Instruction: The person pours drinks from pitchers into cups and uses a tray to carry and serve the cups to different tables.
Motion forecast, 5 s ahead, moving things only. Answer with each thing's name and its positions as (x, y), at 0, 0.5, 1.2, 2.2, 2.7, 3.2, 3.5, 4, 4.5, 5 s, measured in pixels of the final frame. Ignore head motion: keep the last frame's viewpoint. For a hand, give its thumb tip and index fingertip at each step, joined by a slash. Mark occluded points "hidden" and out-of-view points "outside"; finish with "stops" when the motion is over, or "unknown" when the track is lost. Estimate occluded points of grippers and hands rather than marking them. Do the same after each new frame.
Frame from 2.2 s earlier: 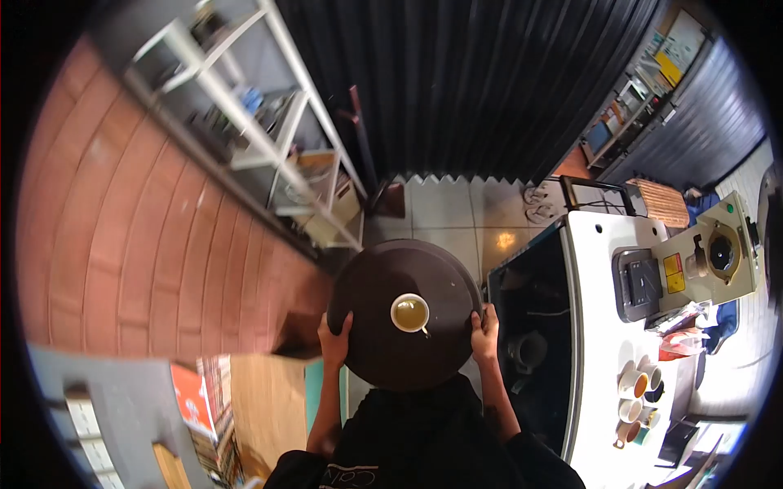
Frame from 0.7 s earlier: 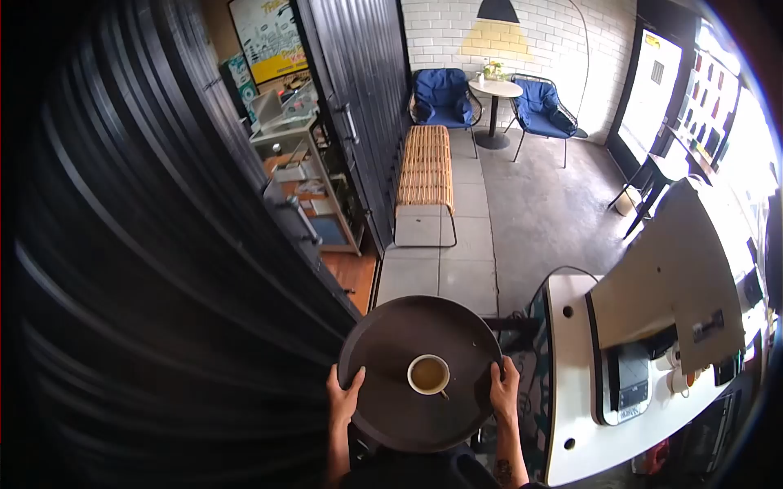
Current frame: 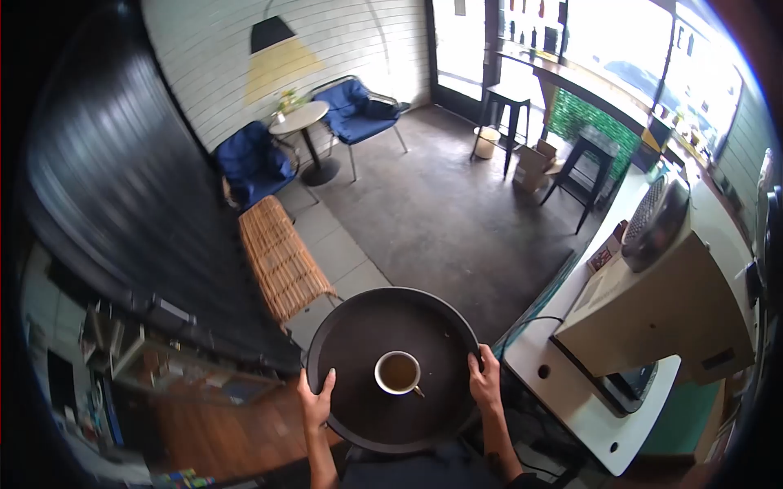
round dark brown serving tray: (393, 369) (415, 229) (479, 125) (549, 85) (548, 79) (553, 75) (555, 74) (558, 77) (564, 74) (585, 90)
white mug with gold handle: (398, 373) (421, 238) (484, 129) (554, 81) (551, 78) (558, 66) (565, 60) (570, 69) stops
left hand: (335, 371)/(327, 365) (372, 214)/(368, 211) (451, 112)/(448, 113) (522, 76)/(527, 78) (523, 75)/(527, 76) (532, 73)/(536, 75) (535, 70)/(539, 74) (537, 74)/(540, 78) (545, 75)/(547, 76) (572, 86)/(574, 94)
right hand: (470, 352)/(469, 351) (481, 251)/(479, 249) (520, 136)/(519, 138) (576, 88)/(575, 89) (571, 84)/(575, 88) (554, 65)/(560, 62) (561, 59)/(566, 59) (567, 67)/(572, 67) (581, 80)/(588, 83) (607, 104)/(609, 107)

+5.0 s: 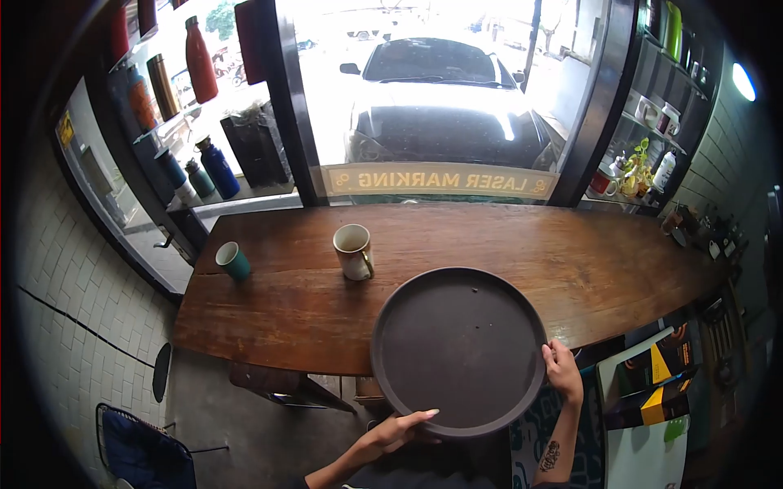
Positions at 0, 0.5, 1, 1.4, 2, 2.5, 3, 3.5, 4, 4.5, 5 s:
round dark brown serving tray: (459, 352) (542, 314) (540, 296) stops
metal stool with reddish wooden seat: (272, 383) (272, 383) (272, 383) (272, 383) (272, 383) (266, 352) (259, 349) (261, 349) stops
small white bucket: (284, 376) (284, 376) (284, 376) (284, 376) (284, 376) (284, 376) (284, 376) (284, 376) (284, 376) (294, 386) (311, 387)
left hand: (433, 413)/(442, 412) (492, 384)/(492, 367) (390, 407)/(394, 397) (270, 444)/(277, 440) (237, 384)/(238, 379) (241, 350)/(247, 360) (219, 343)/(224, 347) (218, 345)/(218, 349) (235, 422)/(240, 422) (276, 445)/(276, 442) (275, 444)/(278, 443)
right hand: (540, 351)/(546, 359) (603, 341)/(598, 352) (557, 371)/(541, 371) (380, 412)/(376, 420) (309, 364)/(318, 364) (308, 364)/(317, 367) (299, 363)/(305, 367) (294, 376)/(298, 379) (275, 423)/(275, 426) (296, 389)/(299, 393) (309, 389)/(310, 389)

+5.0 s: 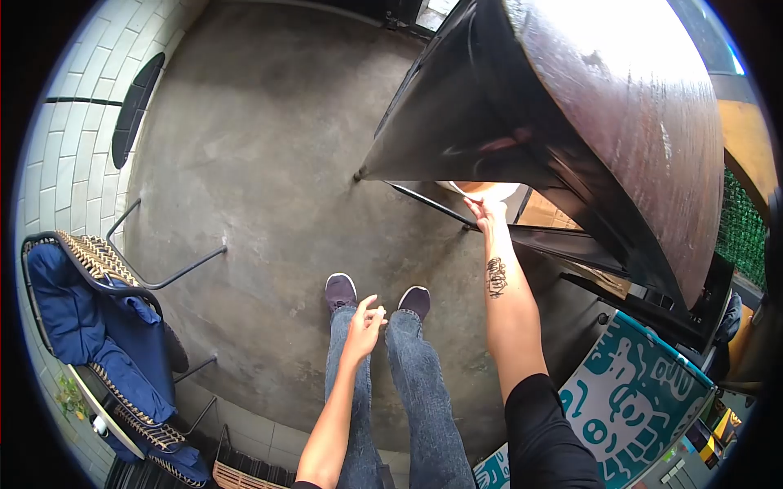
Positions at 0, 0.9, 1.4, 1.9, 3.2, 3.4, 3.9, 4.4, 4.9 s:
small white bucket: (482, 186) (482, 161) stops
left hand: (382, 309)/(376, 296) (460, 400)/(452, 366) outside/(601, 466) unknown
right hand: (481, 190)/(479, 190) (475, 396)/(464, 403) (602, 481)/(591, 479) (665, 470)/(660, 473) unknown

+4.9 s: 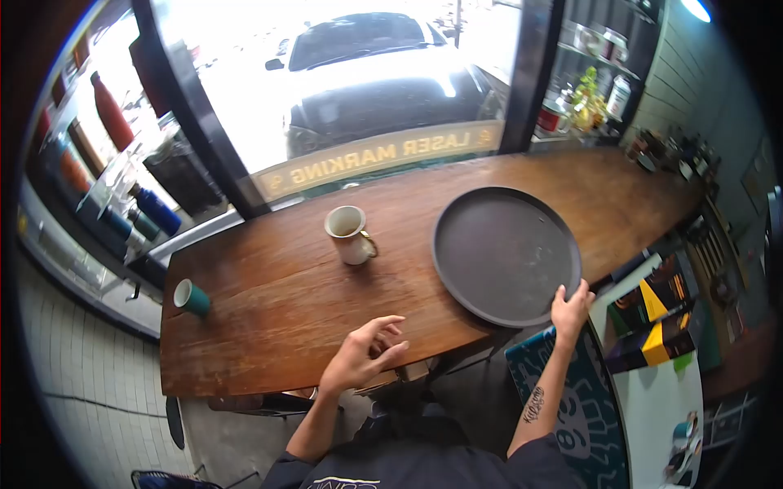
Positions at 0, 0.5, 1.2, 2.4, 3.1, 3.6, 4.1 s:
round dark brown serving tray: (507, 257) (504, 302) (479, 462) hidden hidden hidden hidden
left hand: (400, 339)/(396, 315) (438, 314)/(424, 294) (428, 454)/(435, 452) unknown
right hand: (562, 288)/(582, 280) (571, 348)/(563, 336) outside unknown

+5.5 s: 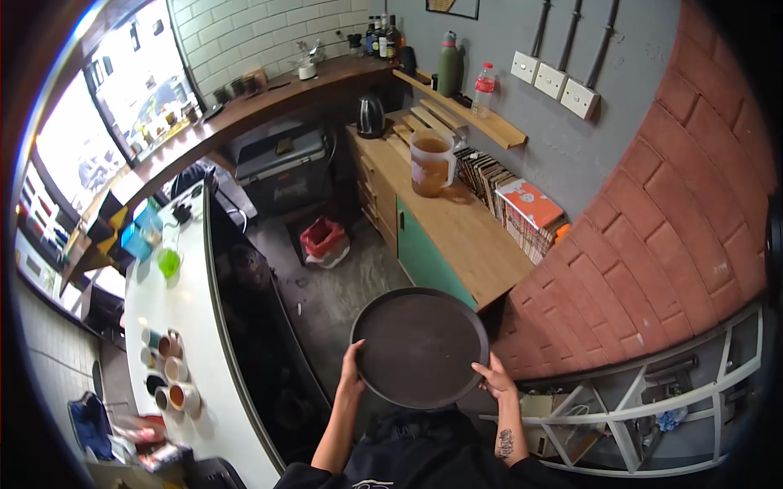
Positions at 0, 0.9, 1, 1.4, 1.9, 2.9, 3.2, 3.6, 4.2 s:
round dark brown serving tray: (420, 347) (458, 242) (461, 237) (448, 218) (448, 218) hidden hidden hidden hidden
small light blue cup: (150, 337) (150, 337) (150, 337) (150, 337) (150, 337) (150, 337) (151, 335) (148, 314) (156, 286)
left hand: (359, 341)/(371, 342) (422, 234)/(416, 234) (420, 227)/(416, 226) (392, 218)/(392, 218) (269, 264)/(269, 263) (142, 320)/(130, 326) (156, 332)/(141, 332) (152, 309)/(139, 312) (160, 277)/(149, 287)
right hand: (472, 364)/(476, 347) (487, 279)/(492, 280) (486, 280)/(489, 285) (442, 230)/(445, 235) (296, 241)/(301, 244) (168, 232)/(170, 231) (168, 240)/(171, 242) (164, 243)/(173, 244) (164, 247)/(172, 244)

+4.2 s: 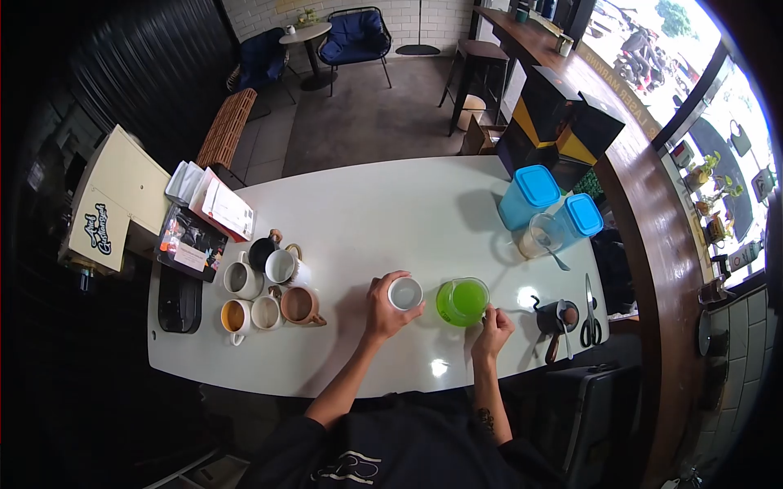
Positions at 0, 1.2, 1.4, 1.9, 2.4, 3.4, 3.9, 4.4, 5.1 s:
small light blue cup: (405, 295) (417, 305) stops
glass pitcher of green drink: (462, 301) (456, 317) stops
left hand: (423, 303)/(408, 274) (430, 327)/(421, 292) stops

